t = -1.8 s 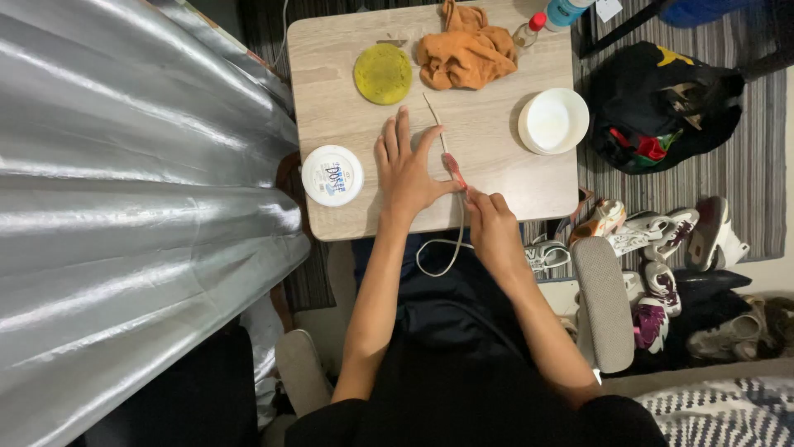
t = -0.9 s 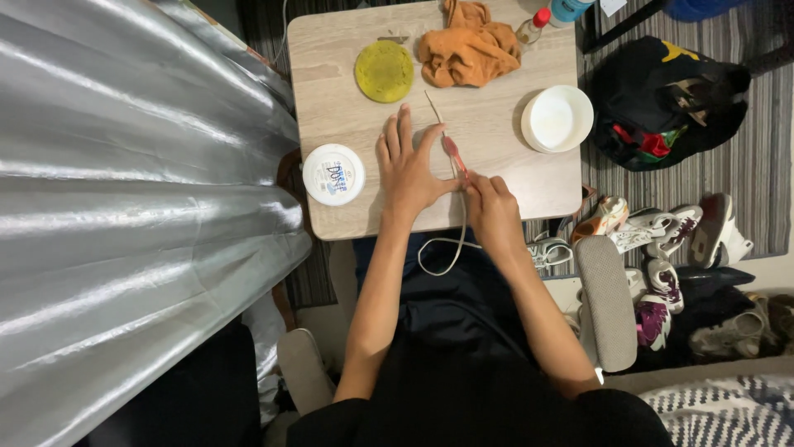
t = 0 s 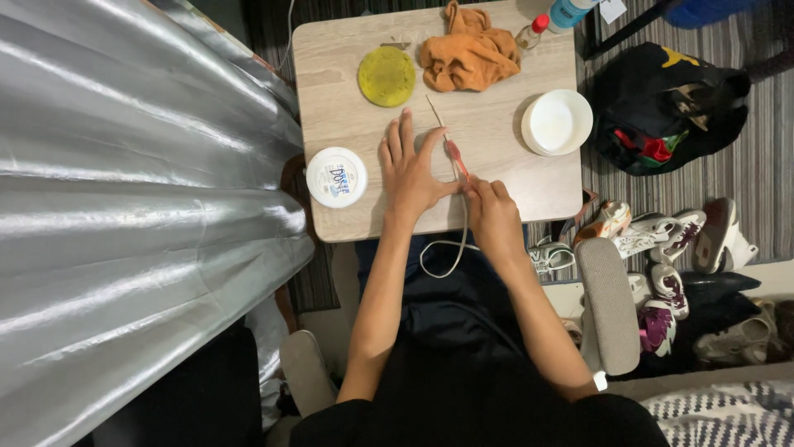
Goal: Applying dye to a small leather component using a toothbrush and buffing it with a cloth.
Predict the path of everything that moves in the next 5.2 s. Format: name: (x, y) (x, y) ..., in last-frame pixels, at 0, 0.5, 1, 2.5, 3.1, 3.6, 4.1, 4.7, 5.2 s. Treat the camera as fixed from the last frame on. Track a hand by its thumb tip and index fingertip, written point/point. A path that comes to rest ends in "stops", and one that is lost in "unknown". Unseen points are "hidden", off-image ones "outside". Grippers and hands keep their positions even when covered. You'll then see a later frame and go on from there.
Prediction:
red toothbrush: (465, 175) (464, 174) (471, 188) (469, 187) (467, 178) (465, 175) (467, 182) (472, 188) (473, 190)
right hand: (470, 191)/(472, 180) (469, 189)/(471, 178) (477, 203)/(474, 192) (478, 200)/(474, 189) (473, 194)/(470, 182) (471, 189)/(470, 179) (476, 196)/(473, 186) (479, 204)/(477, 192) (480, 205)/(477, 194)

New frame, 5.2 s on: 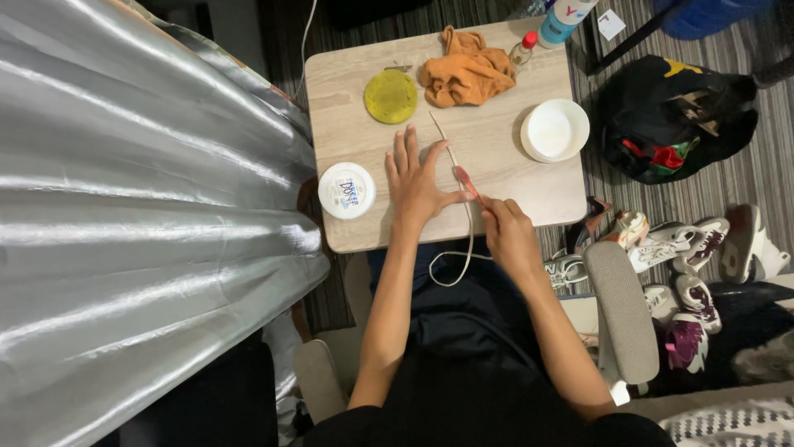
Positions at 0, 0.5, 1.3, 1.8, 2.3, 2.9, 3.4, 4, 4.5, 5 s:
red toothbrush: (478, 197) (478, 184) (478, 184) (484, 164) (487, 170) (490, 177) (488, 176) (485, 180) (484, 182) (485, 175)
left hand: (473, 202)/(446, 143) (472, 204)/(446, 143) (473, 203)/(447, 143) (473, 203)/(447, 143) (473, 203)/(447, 143) (472, 203)/(448, 142) (474, 203)/(448, 142) (466, 212)/(451, 151) (462, 220)/(453, 156) (464, 219)/(454, 156)
right hand: (485, 211)/(481, 201) (484, 197)/(480, 185) (485, 196)/(481, 186) (496, 173)/(486, 164) (500, 176)/(489, 168) (501, 183)/(490, 175) (503, 183)/(494, 177) (498, 191)/(488, 183) (495, 191)/(489, 183) (496, 184)/(490, 178)

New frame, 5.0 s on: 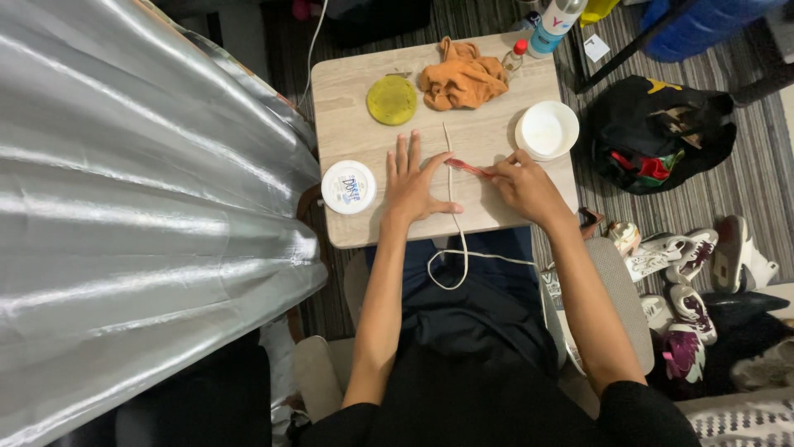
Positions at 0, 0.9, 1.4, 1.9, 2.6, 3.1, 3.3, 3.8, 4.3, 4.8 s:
red toothbrush: (481, 173) (483, 193) (484, 190) (482, 175) (483, 177) (483, 175) (481, 186) (484, 177) (482, 175) (482, 184)
right hand: (492, 181)/(486, 176) (489, 199)/(483, 193) (491, 196)/(484, 189) (492, 182)/(484, 175) (491, 185)/(484, 176) (491, 182)/(483, 174) (488, 193)/(482, 188) (491, 183)/(483, 175) (490, 182)/(482, 174) (492, 190)/(484, 184)

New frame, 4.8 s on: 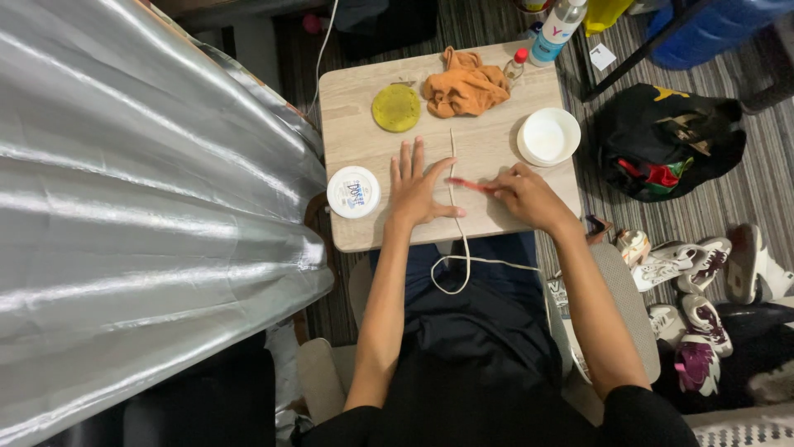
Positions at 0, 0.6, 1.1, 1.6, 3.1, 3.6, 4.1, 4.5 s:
left hand: (464, 218)/(454, 158) (465, 213)/(456, 160) (469, 202)/(454, 160) stops

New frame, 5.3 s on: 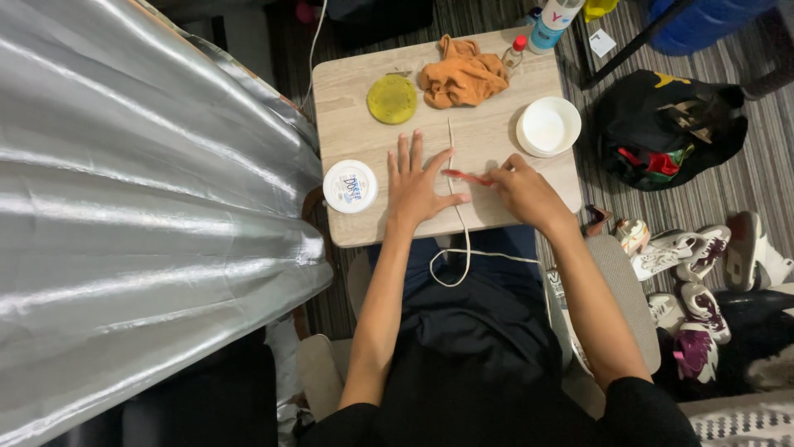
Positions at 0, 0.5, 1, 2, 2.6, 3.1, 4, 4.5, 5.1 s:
red toothbrush: (483, 181) (482, 189) (482, 193) (482, 175) (484, 176) (494, 163) (502, 171) stops
orange cloth: (463, 77) (463, 77) (463, 77) (463, 77) (463, 77) (463, 77) (445, 82) (445, 222) (449, 229)
left hand: (468, 202)/(452, 151) (468, 203)/(452, 151) (467, 203)/(452, 150) (469, 204)/(451, 151) (467, 200)/(451, 150) (450, 172)/(444, 144) (437, 177)/(449, 147) (439, 168)/(447, 147) (440, 167)/(448, 147)
right hand: (498, 187)/(487, 184) (497, 193)/(488, 189) (490, 198)/(485, 195) (488, 182)/(482, 177) (495, 183)/(487, 175) (508, 163)/(503, 151) (462, 60)/(456, 38) (451, 174)/(443, 160) (458, 194)/(448, 173)

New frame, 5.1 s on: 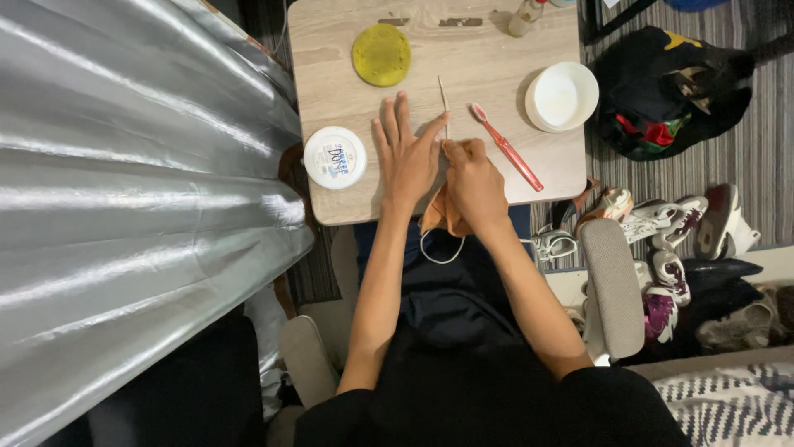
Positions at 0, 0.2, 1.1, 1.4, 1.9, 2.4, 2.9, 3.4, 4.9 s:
orange cloth: (444, 209) (448, 216) (453, 212) (457, 218) (456, 212) (453, 225) (474, 244) (497, 254) (321, 127)
white shoelace: (463, 241) (464, 246) (469, 235) (467, 241) (474, 236) (440, 246) (481, 215) (496, 225) (496, 225)
left hand: (437, 139)/(449, 117) (437, 140)/(448, 116) (438, 139)/(449, 117) (438, 143)/(449, 116) (437, 141)/(449, 116) (436, 143)/(451, 115) (416, 137)/(420, 146) (461, 250)/(482, 214) (388, 83)/(378, 92)
right hand: (456, 170)/(446, 146) (461, 183)/(450, 163) (453, 153)/(444, 129) (455, 174)/(446, 152) (456, 161)/(442, 135) (454, 199)/(447, 171) (487, 225)/(491, 226) (538, 239)/(542, 215) (525, 177)/(520, 160)

